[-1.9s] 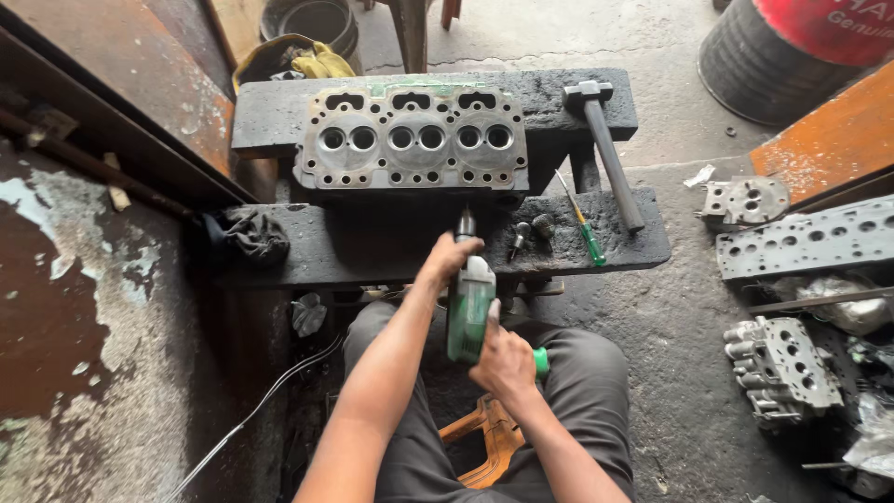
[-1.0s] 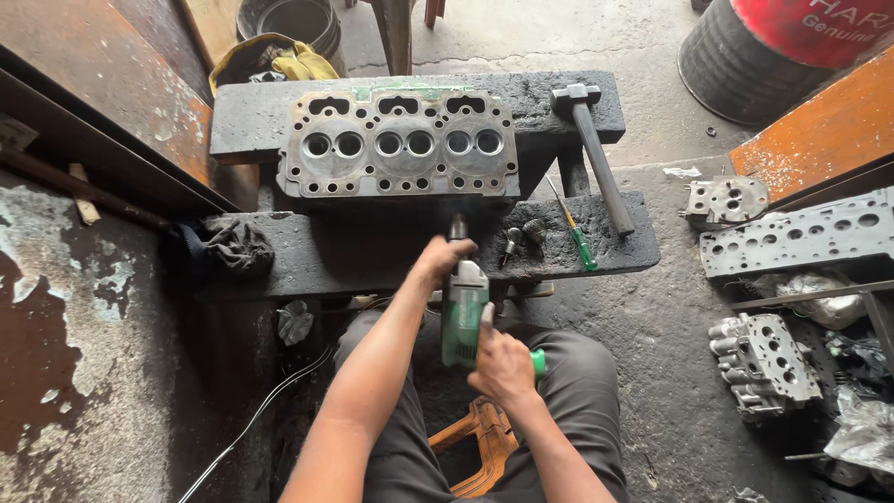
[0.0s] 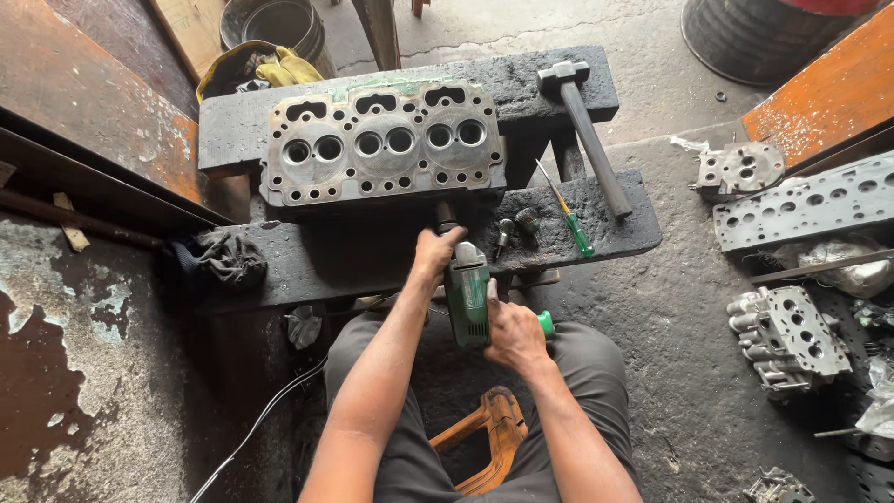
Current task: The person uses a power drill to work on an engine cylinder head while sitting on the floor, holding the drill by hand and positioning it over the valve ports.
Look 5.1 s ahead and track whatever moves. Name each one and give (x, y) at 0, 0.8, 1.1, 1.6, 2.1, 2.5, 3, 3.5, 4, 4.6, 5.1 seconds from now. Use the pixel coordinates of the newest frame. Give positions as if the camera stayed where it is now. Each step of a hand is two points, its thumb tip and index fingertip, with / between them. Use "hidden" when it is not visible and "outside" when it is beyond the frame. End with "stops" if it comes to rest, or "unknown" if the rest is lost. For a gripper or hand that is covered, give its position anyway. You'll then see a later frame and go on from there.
green corded power drill: (468, 286) (473, 320) (475, 316) (476, 325) (462, 312) (457, 294) (455, 317) (457, 301) (460, 328) (472, 340) (472, 344)
left hand: (463, 231)/(456, 236) (467, 262)/(457, 263) (468, 260)/(453, 257) (472, 266)/(460, 257) (466, 256)/(452, 250) (460, 237)/(449, 242) (460, 260)/(446, 251) (462, 244)/(448, 246) (467, 269)/(453, 264) (470, 281)/(458, 269) (465, 281)/(444, 273)
right hand: (496, 339)/(494, 278) (506, 379)/(504, 312) (494, 377)/(505, 310) (493, 376)/(507, 318) (485, 373)/(486, 305) (478, 349)/(477, 286) (481, 381)/(483, 308) (482, 357)/(479, 294) (484, 395)/(490, 319) (484, 402)/(502, 335) (486, 406)/(502, 331)

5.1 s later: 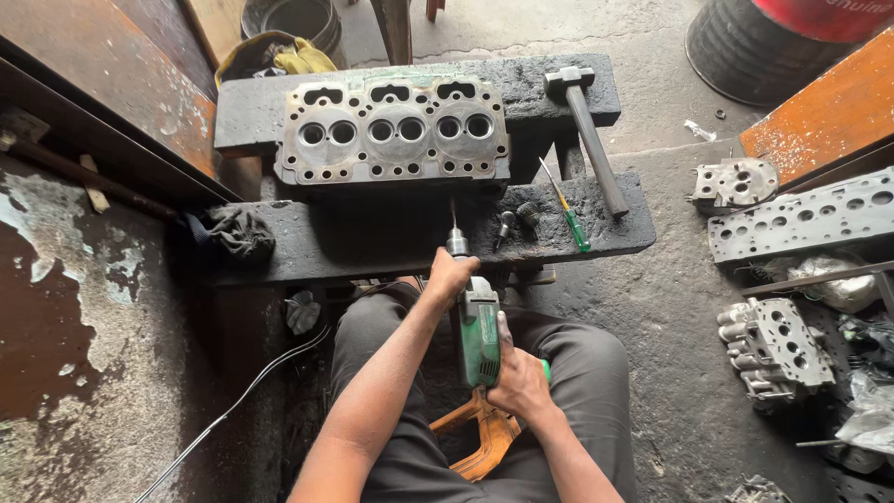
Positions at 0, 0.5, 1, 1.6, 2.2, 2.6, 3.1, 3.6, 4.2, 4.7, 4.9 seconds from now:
green corded power drill: (478, 320) (490, 280) (491, 312) (481, 301) (472, 313) (470, 316) (472, 303) (472, 325) (471, 322) (476, 319) (480, 310)
left hand: (475, 261)/(455, 254) (484, 226)/(470, 234) (485, 256)/(464, 256) (480, 243)/(470, 239) (475, 258)/(466, 249) (476, 263)/(466, 252) (480, 248)/(470, 243) (479, 269)/(466, 258) (477, 265)/(462, 253) (477, 259)/(460, 250) (479, 250)/(464, 245)
right hand: (486, 378)/(508, 307) (504, 336)/(518, 267) (502, 370)/(520, 299) (486, 354)/(512, 289) (467, 363)/(501, 306) (478, 376)/(496, 310) (488, 360)/(498, 293) (482, 391)/(498, 316) (479, 385)/(501, 314) (476, 384)/(506, 309) (480, 368)/(509, 300)

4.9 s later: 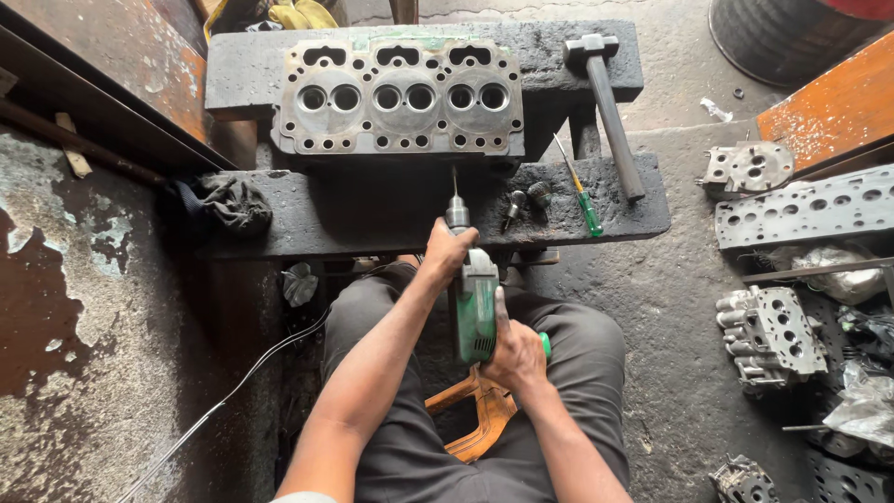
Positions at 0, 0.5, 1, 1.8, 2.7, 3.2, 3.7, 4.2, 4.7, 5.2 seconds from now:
green corded power drill: (475, 295) (474, 253) (485, 294) (471, 260) (470, 264) (479, 337) (450, 365) (443, 356) (468, 330) (481, 278)
left hand: (475, 232)/(459, 226) (470, 196)/(464, 211) (477, 237)/(463, 242) (467, 205)/(459, 209) (477, 205)/(470, 213) (471, 242)/(476, 251) (425, 277)/(425, 277) (428, 273)/(428, 275) (475, 257)/(469, 255) (483, 219)/(480, 226)
right hand: (475, 354)/(506, 287) (495, 309)/(499, 242) (495, 356)/(515, 283) (485, 318)/(500, 249) (483, 322)/(484, 279) (511, 413)/(512, 333) (492, 425)/(482, 373) (486, 416)/(470, 360) (475, 394)/(499, 331) (500, 341)/(513, 271)

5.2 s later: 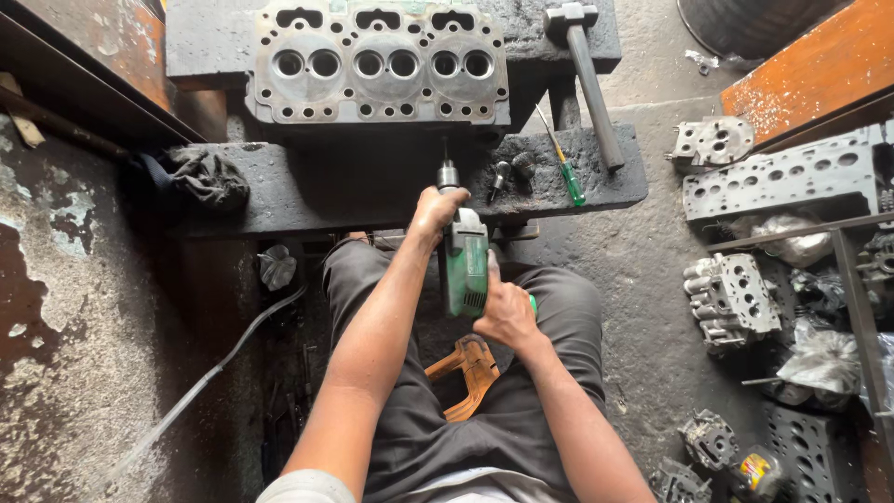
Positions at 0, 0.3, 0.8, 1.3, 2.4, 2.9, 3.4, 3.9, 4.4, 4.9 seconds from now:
green corded power drill: (465, 253) (472, 272) (437, 295) (427, 289) (413, 186) (406, 226) (394, 229) (400, 268) stops
left hand: (466, 193)/(462, 200) (463, 214)/(453, 221) (415, 236)/(417, 244) (410, 225)/(407, 226) (378, 146)/(396, 142) (397, 167)/(405, 179) (388, 167)/(392, 183) (397, 204)/(398, 209) (393, 207)/(388, 205) (393, 208)/(390, 214)
right hand: (487, 314)/(498, 244) (480, 334)/(496, 263) (472, 357)/(469, 291) (452, 341)/(451, 291) (470, 197)/(416, 152) (436, 287)/(410, 215) (427, 288)/(407, 221) (435, 333)/(431, 257) (408, 329)/(430, 260) (425, 335)/(432, 261)

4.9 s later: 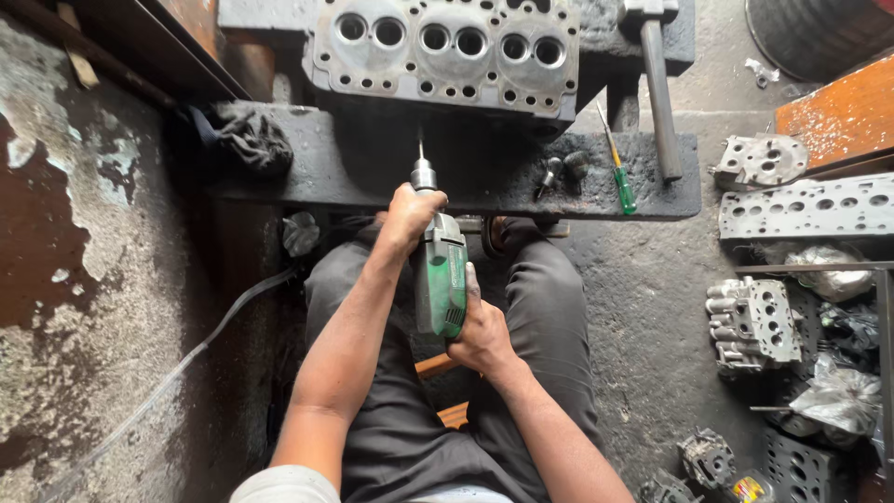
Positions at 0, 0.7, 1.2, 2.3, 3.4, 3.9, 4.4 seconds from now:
green corded power drill: (441, 265) (424, 248) (430, 223) (444, 217) (431, 237) (451, 277) (464, 275)
left hand: (442, 198)/(437, 203) (440, 181)/(438, 192) (445, 162)/(443, 173) (450, 155)/(443, 167) (441, 176)/(438, 183) (462, 213)/(458, 214) (477, 216)/(468, 215)
right hand: (456, 332)/(476, 260) (436, 314)/(447, 243) (447, 286)/(450, 222) (470, 271)/(463, 215) (442, 310)/(450, 243) (473, 330)/(471, 296) (482, 337)/(495, 290)

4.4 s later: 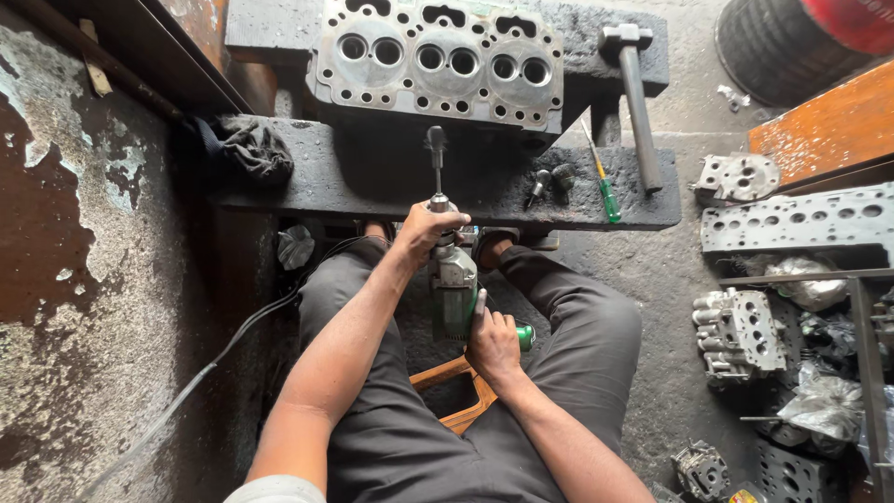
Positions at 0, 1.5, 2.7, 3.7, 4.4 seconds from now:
green corded power drill: (455, 275) (453, 257) (535, 128) (530, 203) (512, 209)
left hand: (467, 216)/(458, 216) (447, 197)/(449, 203) (472, 106)/(509, 107) (497, 153)/(505, 168) (487, 149)/(495, 163)
right hand: (475, 338)/(486, 290) (469, 320)/(487, 254) (558, 180)/(545, 139) (557, 249)/(534, 235) (521, 262)/(513, 249)

